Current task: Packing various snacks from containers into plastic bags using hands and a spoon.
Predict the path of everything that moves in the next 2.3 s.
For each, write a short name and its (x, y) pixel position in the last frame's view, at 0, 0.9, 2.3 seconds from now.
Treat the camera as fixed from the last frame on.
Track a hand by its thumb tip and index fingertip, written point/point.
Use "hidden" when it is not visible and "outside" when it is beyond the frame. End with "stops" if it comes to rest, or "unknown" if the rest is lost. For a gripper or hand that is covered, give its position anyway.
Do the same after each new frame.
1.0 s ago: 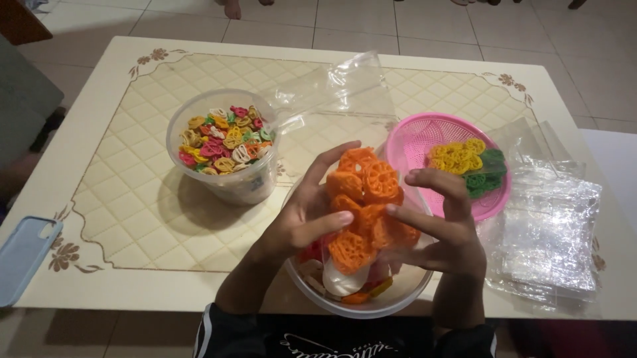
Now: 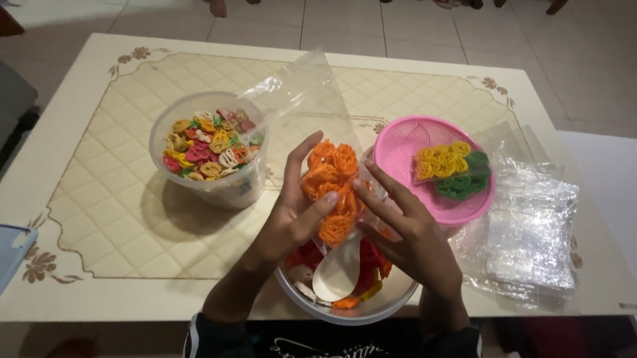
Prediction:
right hand: (357, 223)/(348, 185) (356, 227)/(349, 185) (356, 236)/(352, 183)

